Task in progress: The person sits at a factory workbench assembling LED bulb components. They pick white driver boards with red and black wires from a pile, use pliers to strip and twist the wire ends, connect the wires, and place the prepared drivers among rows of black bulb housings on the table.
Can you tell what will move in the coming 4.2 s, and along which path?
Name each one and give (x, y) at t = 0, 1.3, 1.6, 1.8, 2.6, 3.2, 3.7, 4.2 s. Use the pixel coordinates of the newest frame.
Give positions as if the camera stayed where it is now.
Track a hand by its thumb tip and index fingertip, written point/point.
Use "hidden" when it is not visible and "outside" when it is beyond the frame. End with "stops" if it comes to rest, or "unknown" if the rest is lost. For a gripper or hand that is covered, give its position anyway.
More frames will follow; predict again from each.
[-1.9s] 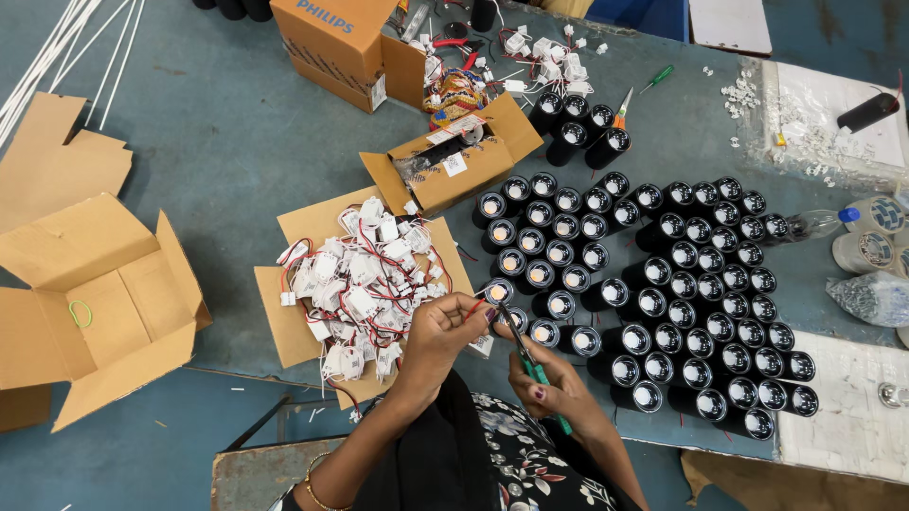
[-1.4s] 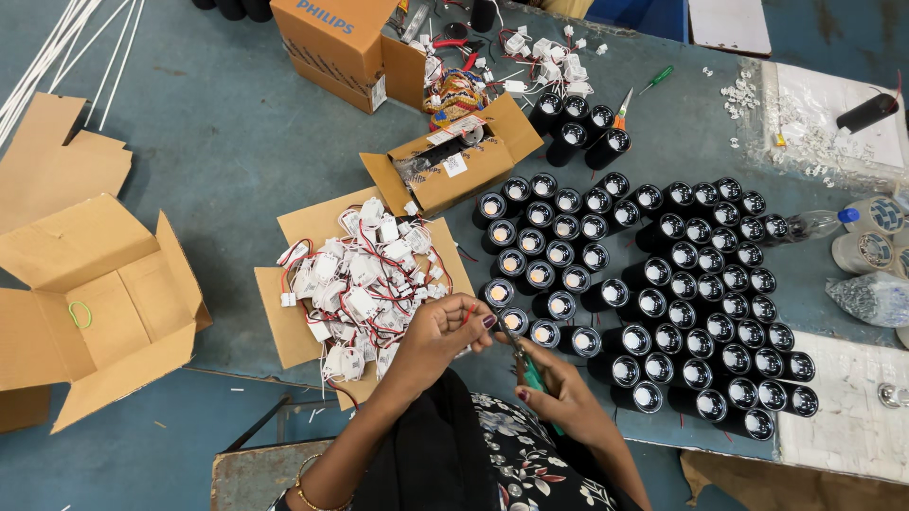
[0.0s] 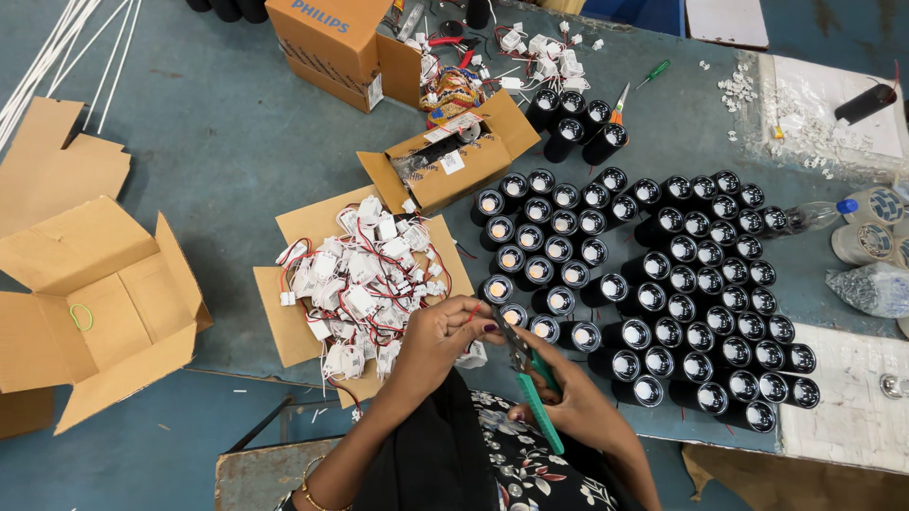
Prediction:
green-handled wire stripper: (533, 376) (553, 379) (551, 378) (549, 379) (544, 379) (539, 393) (553, 370) (543, 368)
white LED driver with wires: (473, 355) (482, 365) (479, 364) (478, 364) (471, 371) (458, 362) (462, 366) (477, 386)
left hand: (483, 321)/(492, 314) (488, 322)/(498, 323) (487, 323)/(497, 324) (487, 324)/(496, 326) (485, 330)/(492, 332) (483, 332)/(493, 342) (483, 324)/(498, 322) (501, 351)/(493, 344)
right hand: (511, 421)/(514, 330) (545, 433)/(508, 341) (535, 400)/(507, 342) (536, 392)/(510, 340) (548, 410)/(505, 348) (544, 377)/(507, 362) (527, 387)/(516, 336) (520, 348)/(513, 350)

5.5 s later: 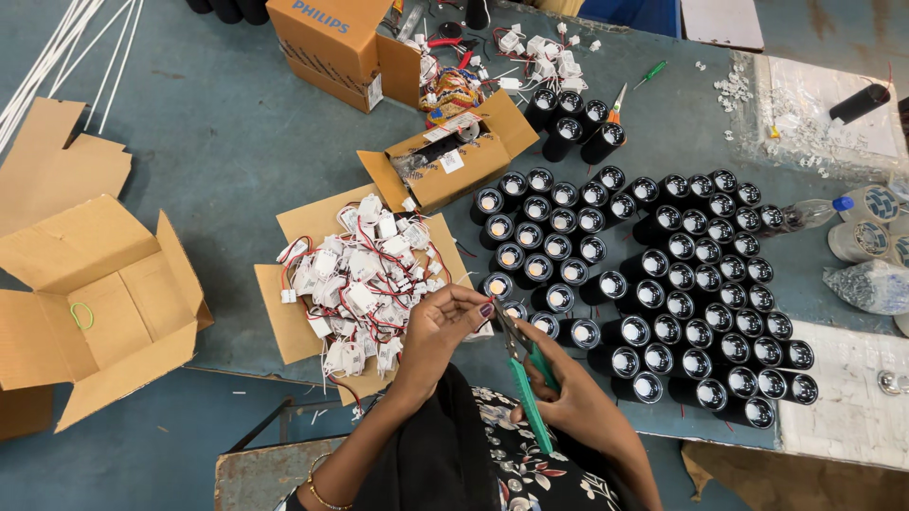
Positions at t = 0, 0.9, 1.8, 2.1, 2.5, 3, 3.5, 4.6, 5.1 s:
green-handled wire stripper: (527, 372) (527, 378) (538, 376) (538, 377) (536, 375) (536, 377) (533, 395) (544, 373) (606, 354)
white LED driver with wires: (480, 329) (471, 342) (471, 341) (473, 341) (471, 341) (472, 347) (481, 359) (475, 360) (492, 326)
left hand: (483, 309)/(485, 307) (480, 314)/(484, 311) (484, 319)/(486, 318) (485, 321)/(487, 318) (485, 321)/(487, 320) (487, 324)/(490, 324) (490, 328)/(495, 330) (504, 362)/(507, 357) (470, 292)/(481, 297)
right hand: (511, 422)/(516, 326) (513, 421)/(510, 332) (529, 401)/(518, 336) (525, 406)/(514, 338) (526, 395)/(511, 338) (525, 397)/(514, 342) (549, 403)/(506, 352) (518, 362)/(520, 360) (600, 338)/(593, 337)

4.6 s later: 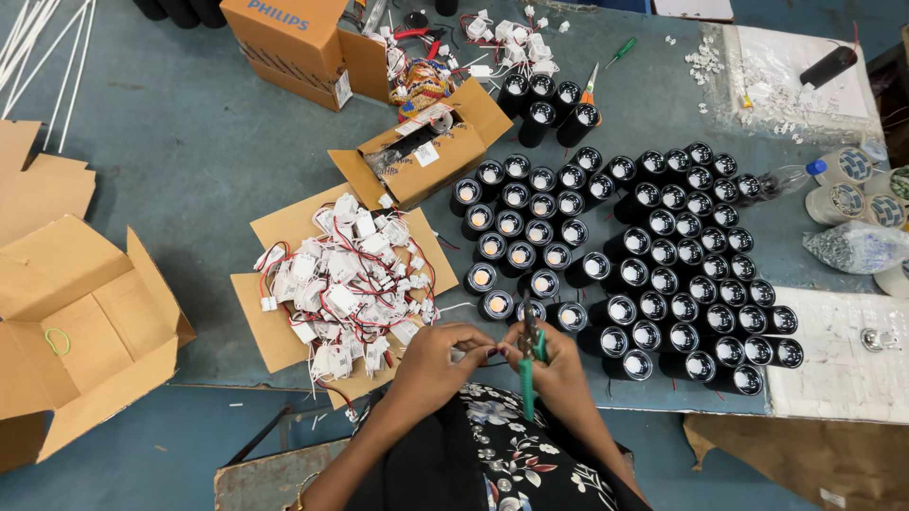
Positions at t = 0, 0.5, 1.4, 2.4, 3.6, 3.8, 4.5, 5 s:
green-handled wire stripper: (530, 359) (594, 332) (489, 341) (472, 331) stops
white LED driver with wires: (459, 352) (475, 317) (477, 305) (478, 336) (472, 325) (478, 327) (444, 283) (446, 270)
left hand: (487, 352)/(490, 346) (450, 285)/(462, 288) (437, 278)/(445, 274) (453, 331)/(470, 324) (464, 330)/(462, 328) (465, 331)/(471, 331) (431, 293)/(442, 294) (420, 274)/(451, 294)
right hand: (502, 350)/(505, 348) (583, 320)/(576, 319) (462, 357)/(470, 295) (493, 353)/(476, 337) (478, 342)/(466, 312) (485, 342)/(472, 314) (524, 334)/(533, 319) (527, 367)/(538, 325)

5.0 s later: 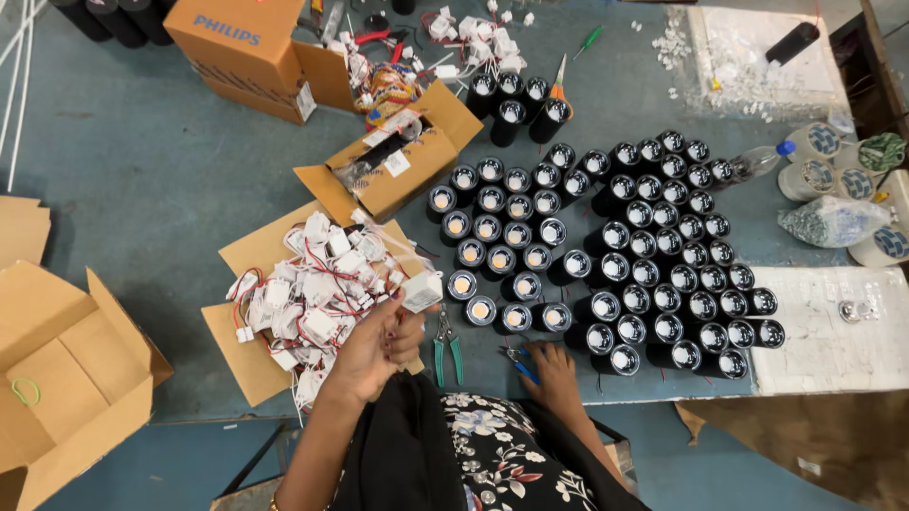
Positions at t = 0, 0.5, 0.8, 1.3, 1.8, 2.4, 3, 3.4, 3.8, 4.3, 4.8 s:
blue-handled cutting pliers: (521, 363) (520, 366) (531, 357) (514, 307) (511, 308) (500, 310) (501, 320) (485, 333) (482, 335) (485, 346) (485, 346)
white LED driver with wires: (422, 291) (417, 302) (429, 306) (455, 327) (458, 325) (445, 329) (430, 305) (431, 312) (433, 313) (436, 318) (438, 320)
left hand: (395, 298)/(429, 314) (392, 302)/(423, 327) (404, 307)/(432, 332) (430, 326)/(453, 357) (450, 339)/(457, 331) (439, 338)/(450, 342) (418, 315)/(430, 318) (418, 322)/(424, 322) (419, 322)/(426, 327) (421, 326)/(422, 337) (427, 330)/(427, 334)
right hand: (515, 375)/(522, 331) (526, 382)/(529, 337) (517, 364)/(517, 355) (483, 315)/(479, 315) (482, 320)/(481, 323) (472, 320)/(470, 323) (468, 329)/(465, 333) (463, 345)/(457, 348) (462, 346)/(455, 346) (469, 346)/(458, 363) (463, 352)/(468, 369)

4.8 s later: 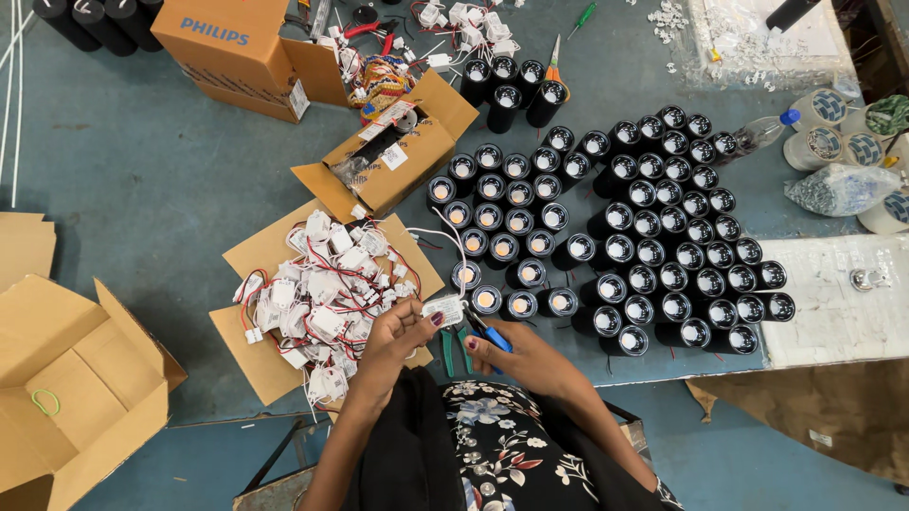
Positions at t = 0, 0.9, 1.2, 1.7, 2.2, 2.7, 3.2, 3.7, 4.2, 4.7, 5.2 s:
blue-handled cutting pliers: (489, 334) (490, 334) (489, 334) (485, 334) (482, 331) (484, 328) (500, 346) (510, 342) stops
white LED driver with wires: (443, 311) (448, 312) (446, 313) (443, 309) (442, 307) (430, 298) (391, 275) (384, 270) (389, 281) (400, 275) (416, 241)
left hand: (432, 322)/(432, 325) (441, 323)/(433, 320) (439, 322)/(432, 324) (435, 321)/(431, 323) (432, 321)/(432, 316) (422, 311)/(425, 309) (379, 291)/(395, 295) (371, 291)/(389, 291) (373, 298)/(390, 301) (388, 298)/(398, 292) (412, 248)/(417, 248)
right hand: (469, 342)/(475, 358) (465, 348)/(477, 352) (462, 349)/(479, 353) (458, 347)/(473, 350) (456, 344)/(472, 349) (460, 342)/(470, 339) (485, 354)/(498, 328) (495, 340)/(506, 317) (496, 338)/(506, 318) (495, 341)/(507, 321) (503, 343)/(514, 319)

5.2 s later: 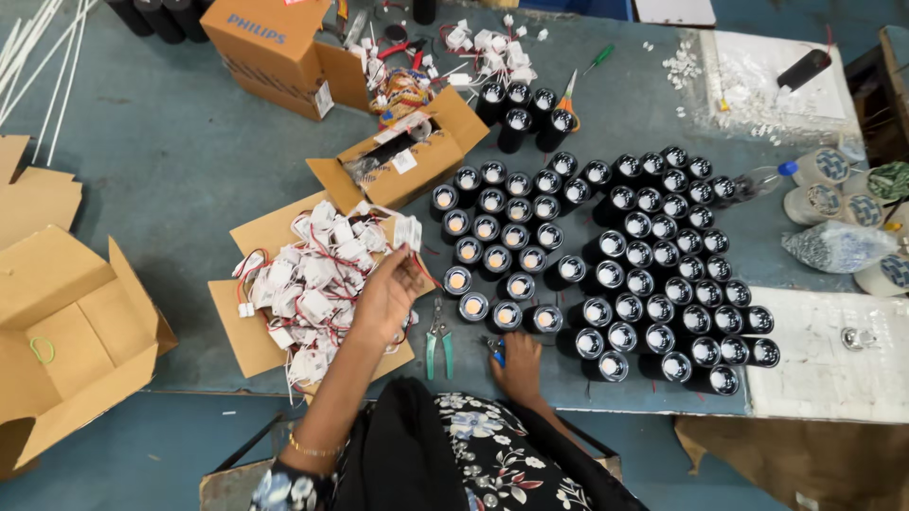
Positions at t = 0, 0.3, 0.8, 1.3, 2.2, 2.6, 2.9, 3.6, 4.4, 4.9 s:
white LED driver with wires: (408, 234) (421, 136) (439, 77) hidden hidden hidden hidden hidden hidden hidden
white LED driver with wires: hidden hidden hidden hidden (330, 328) (359, 363) (331, 380) (409, 295) (401, 298) (393, 290)
small white connector with short wire: (416, 240) (416, 240) (416, 240) (416, 240) (416, 240) (414, 239) (424, 250) (447, 275) (455, 291) (474, 281)
left hand: (403, 239)/(408, 241) (427, 129)/(431, 132) (456, 55)/(457, 63) (400, 226)/(405, 227) (329, 329)/(336, 323) (368, 363)/(381, 345) (349, 372)/(350, 354) (438, 284)/(439, 287) (429, 290)/(431, 291) (418, 271)/(417, 263)
right hand: (482, 347)/(495, 324) (487, 344)/(502, 315) (497, 328)/(510, 291) (501, 325)/(501, 313) (425, 353)/(424, 324) (396, 236)/(392, 222) (392, 241)/(377, 224) (436, 268)/(429, 265) (444, 295)/(439, 280) (465, 280)/(463, 267)

